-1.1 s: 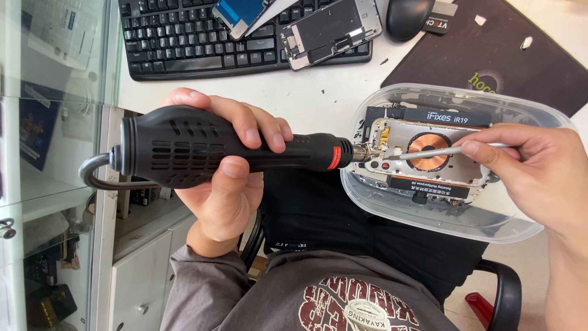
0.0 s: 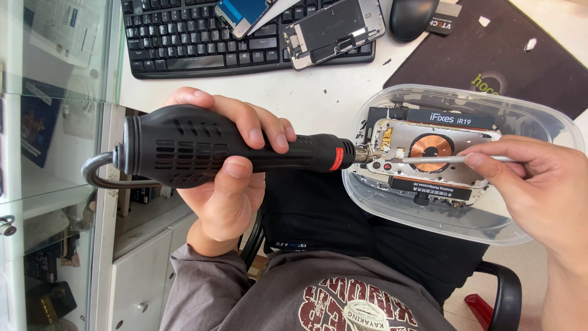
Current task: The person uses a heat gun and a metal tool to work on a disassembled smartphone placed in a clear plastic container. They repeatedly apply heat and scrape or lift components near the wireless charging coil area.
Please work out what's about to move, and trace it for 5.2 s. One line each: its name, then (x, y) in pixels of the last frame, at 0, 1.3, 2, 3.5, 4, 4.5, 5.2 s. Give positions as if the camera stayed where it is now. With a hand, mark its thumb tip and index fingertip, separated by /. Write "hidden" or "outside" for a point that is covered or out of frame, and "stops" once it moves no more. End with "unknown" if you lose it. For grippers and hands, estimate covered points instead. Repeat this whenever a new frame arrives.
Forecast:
black heat gun: (237, 151) (240, 152) (239, 153) (189, 140) (198, 142) (207, 144) (231, 147)
thin metal scraping tool: (450, 159) (453, 167) (451, 162) (441, 174) (443, 175) (447, 166) (447, 162)
left hand: (241, 159)/(206, 104) (246, 162)/(211, 106) (244, 162)/(208, 106) (145, 155)/(119, 109) (155, 153)/(134, 112) (170, 150)/(150, 111) (217, 156)/(187, 104)
right hand: (474, 159)/(470, 151) (474, 167)/(467, 157) (474, 164)/(471, 153) (465, 185)/(472, 171) (474, 184)/(478, 173) (472, 167)/(473, 154) (476, 163)/(467, 156)

